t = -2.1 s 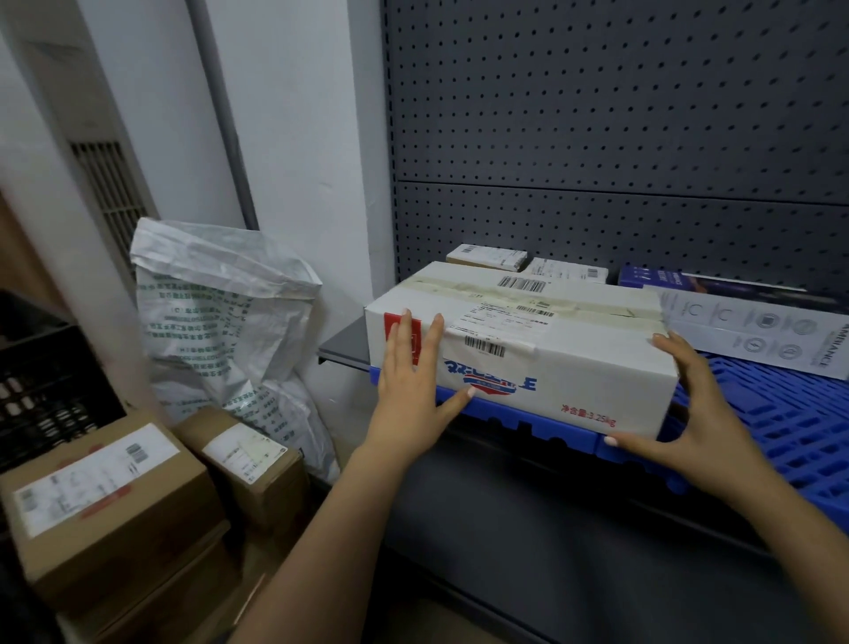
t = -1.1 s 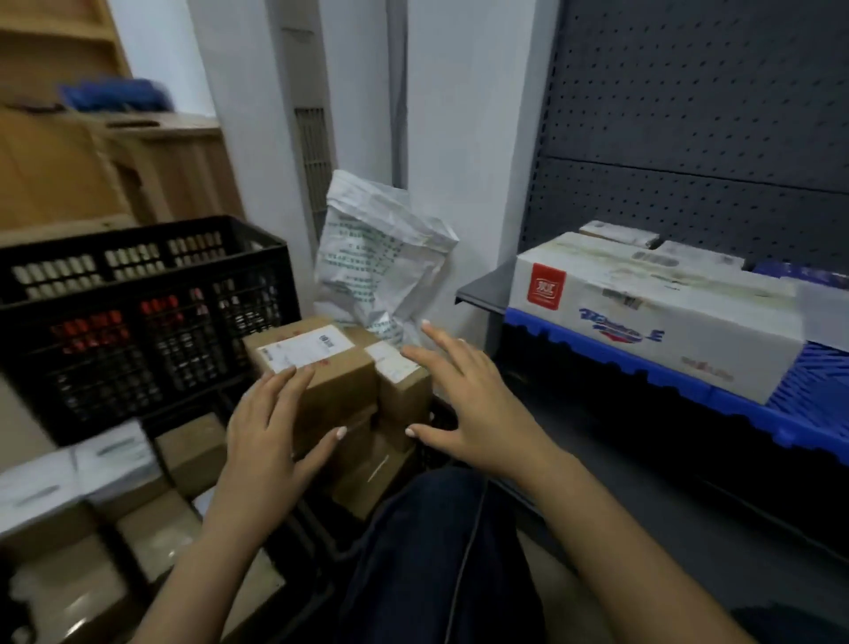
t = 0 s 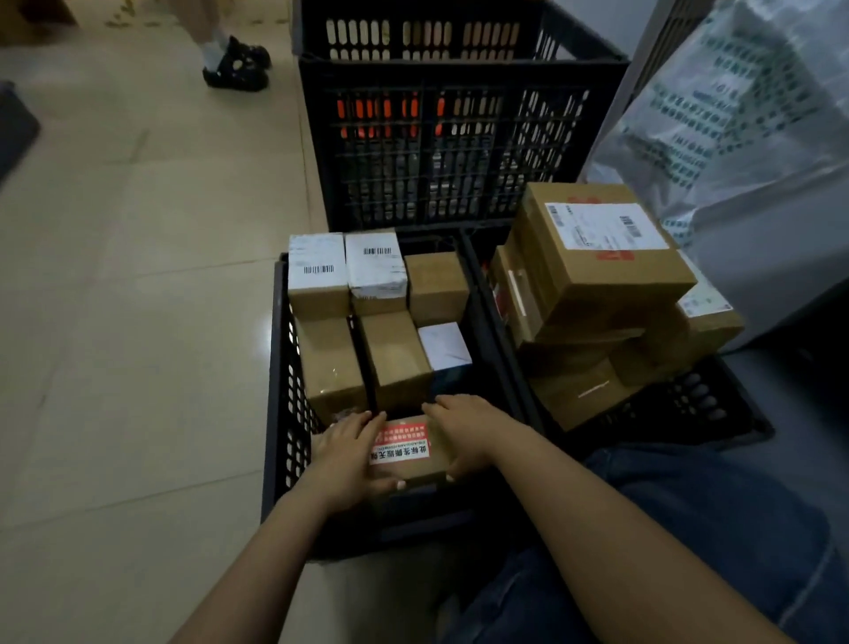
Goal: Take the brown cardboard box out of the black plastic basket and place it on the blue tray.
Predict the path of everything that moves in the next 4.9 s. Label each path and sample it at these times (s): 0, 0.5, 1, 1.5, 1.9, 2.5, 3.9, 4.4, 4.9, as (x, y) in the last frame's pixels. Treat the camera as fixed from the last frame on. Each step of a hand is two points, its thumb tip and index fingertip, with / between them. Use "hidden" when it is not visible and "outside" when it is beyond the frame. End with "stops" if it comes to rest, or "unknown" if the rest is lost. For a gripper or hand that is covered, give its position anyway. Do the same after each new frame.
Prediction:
flat brown cardboard box with red sticker: (398, 451) (400, 455) (432, 421) outside hidden hidden hidden hidden hidden
left hand: (404, 481)/(383, 406) (399, 498)/(386, 413) (422, 482)/(399, 342) (655, 337)/outside unknown
right hand: (445, 473)/(422, 395) (454, 477)/(422, 406) (500, 446)/(461, 322) outside unknown

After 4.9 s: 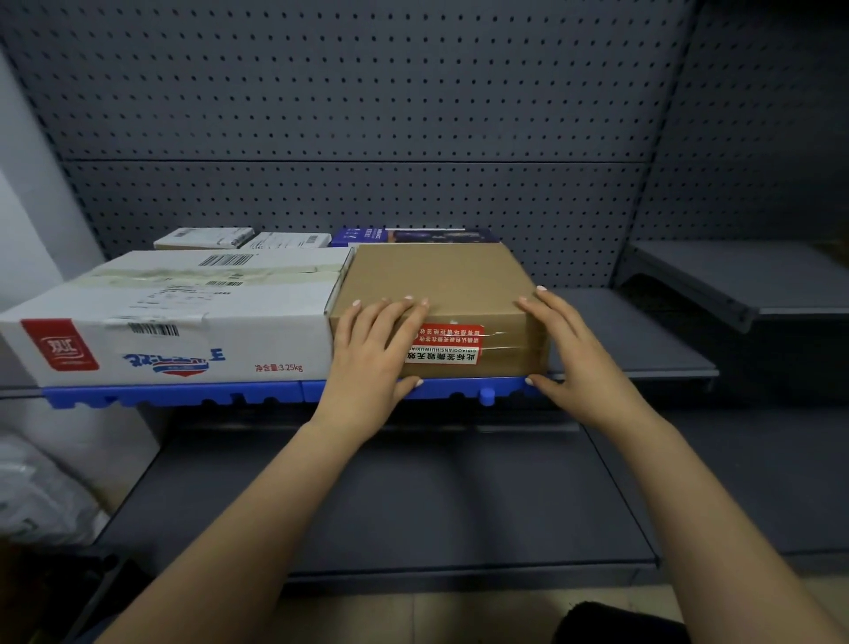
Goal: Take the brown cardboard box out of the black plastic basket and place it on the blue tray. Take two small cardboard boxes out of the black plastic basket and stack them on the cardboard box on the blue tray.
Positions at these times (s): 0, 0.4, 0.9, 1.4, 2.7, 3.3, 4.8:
left hand: (417, 380)/(419, 299) (419, 384)/(419, 300) (398, 385)/(390, 299) (276, 487)/(232, 391) unknown
right hand: (529, 380)/(523, 298) (525, 379)/(525, 296) (524, 382)/(529, 300) (365, 497)/(342, 413) unknown

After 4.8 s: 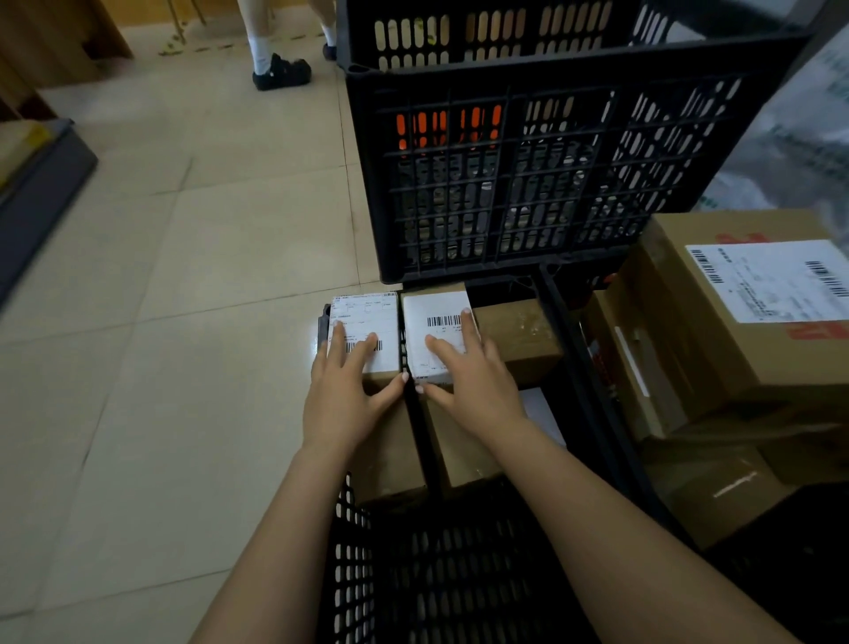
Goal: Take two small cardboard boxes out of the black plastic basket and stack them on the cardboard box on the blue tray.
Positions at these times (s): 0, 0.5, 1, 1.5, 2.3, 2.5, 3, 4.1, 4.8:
small cardboard box with white label: (363, 336) (360, 429) (417, 503) hidden hidden hidden hidden hidden hidden
small cardboard box with white label: (439, 333) (462, 411) (568, 468) hidden hidden hidden hidden hidden hidden
left hand: (403, 377)/(374, 336) (407, 468)/(374, 418) (457, 499)/(413, 404) unknown
right hand: (421, 381)/(427, 335) (432, 458)/(448, 407) (519, 502)/(552, 386) unknown

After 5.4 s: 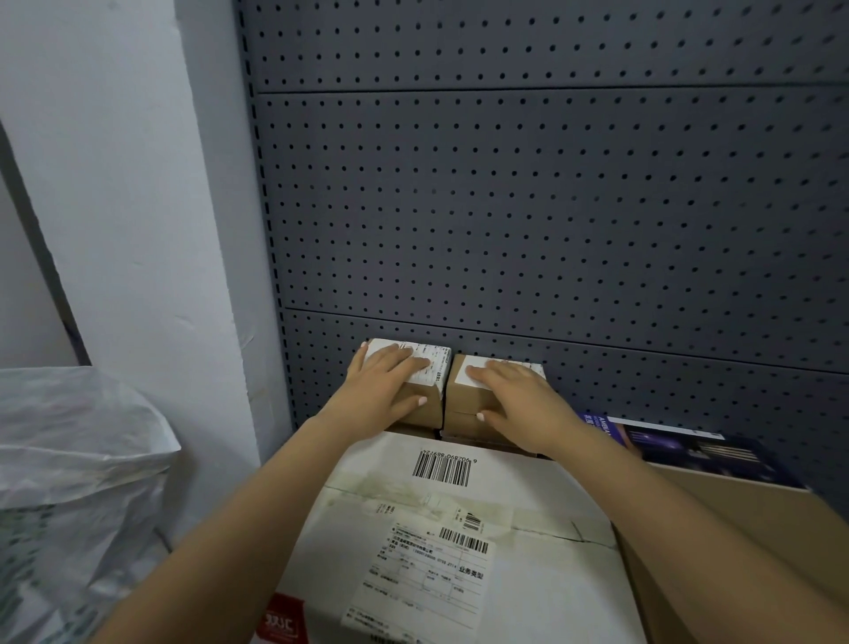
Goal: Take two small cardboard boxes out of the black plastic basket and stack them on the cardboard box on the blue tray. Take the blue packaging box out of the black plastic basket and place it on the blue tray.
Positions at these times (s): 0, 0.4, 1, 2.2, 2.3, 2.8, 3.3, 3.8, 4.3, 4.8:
small cardboard box with white label: (494, 394) (493, 399) (510, 426) stops
left hand: (422, 390)/(424, 355) (425, 409)/(427, 365) outside/(306, 548) unknown
right hand: (478, 407)/(469, 361) (477, 420)/(469, 368) (387, 625)/(368, 520) unknown

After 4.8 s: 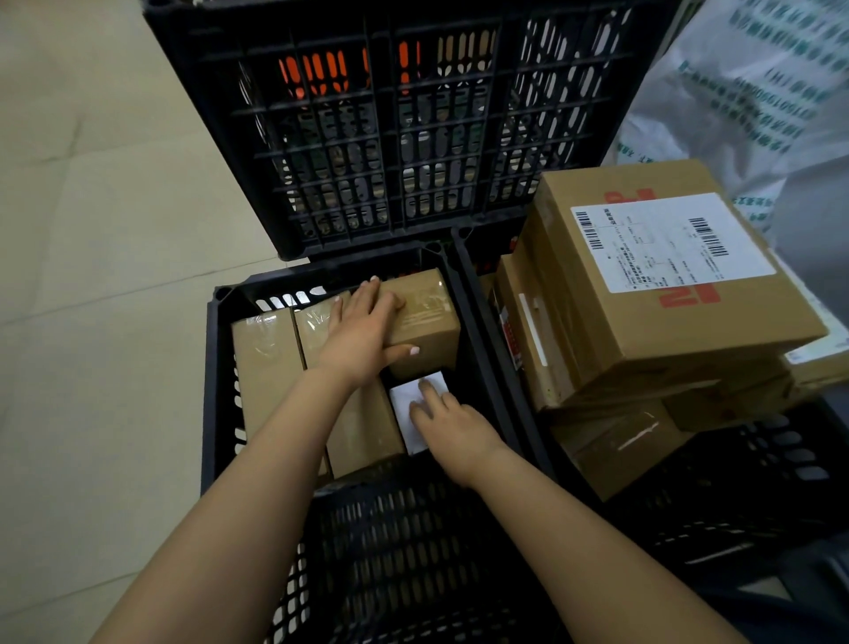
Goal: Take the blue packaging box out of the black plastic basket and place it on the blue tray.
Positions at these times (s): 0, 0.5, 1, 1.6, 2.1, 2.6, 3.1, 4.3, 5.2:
blue and white packaging box: (421, 410) (427, 401) (423, 413) (440, 443) (454, 455) (765, 611) hidden hidden hidden
narrow taped brown cardboard box: (419, 319) (417, 321) (419, 320) (421, 317) (410, 395) stops
left hand: (414, 345)/(396, 300) (413, 351)/(394, 305) (415, 350)/(396, 304) (418, 357)/(403, 297) (400, 436)/(397, 347) unknown
right hand: (439, 436)/(416, 396) (439, 432)/(419, 382) (444, 449)/(421, 412) (466, 461)/(436, 389) (491, 516)/(462, 394) outside unknown

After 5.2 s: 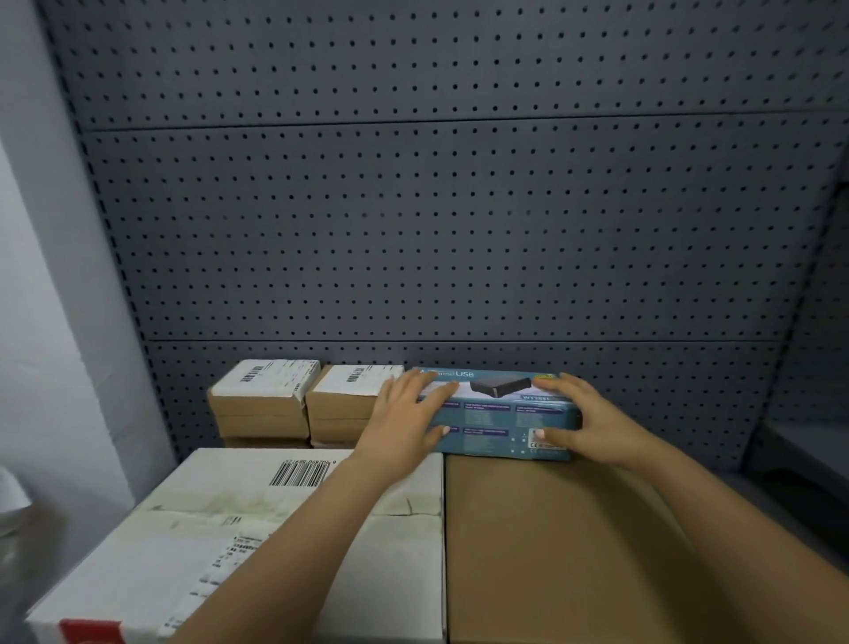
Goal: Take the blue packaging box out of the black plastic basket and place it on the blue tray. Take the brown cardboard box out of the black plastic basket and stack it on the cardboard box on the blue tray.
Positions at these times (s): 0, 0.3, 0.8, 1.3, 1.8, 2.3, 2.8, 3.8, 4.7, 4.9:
blue and white packaging box: (497, 413) (484, 405) (476, 401) (473, 399) (473, 400) (476, 408) (476, 408) hidden hidden hidden
left hand: (447, 421)/(450, 375) (420, 420)/(406, 368) (410, 424)/(408, 369) (410, 422)/(410, 372) (414, 424)/(413, 367) (401, 491)/(397, 419) outside/(232, 591) unknown
right hand: (537, 434)/(533, 380) (530, 425)/(528, 375) (517, 416)/(523, 368) (511, 414)/(520, 365) (514, 416)/(524, 365) (486, 483)/(494, 410) outside/(328, 567) unknown

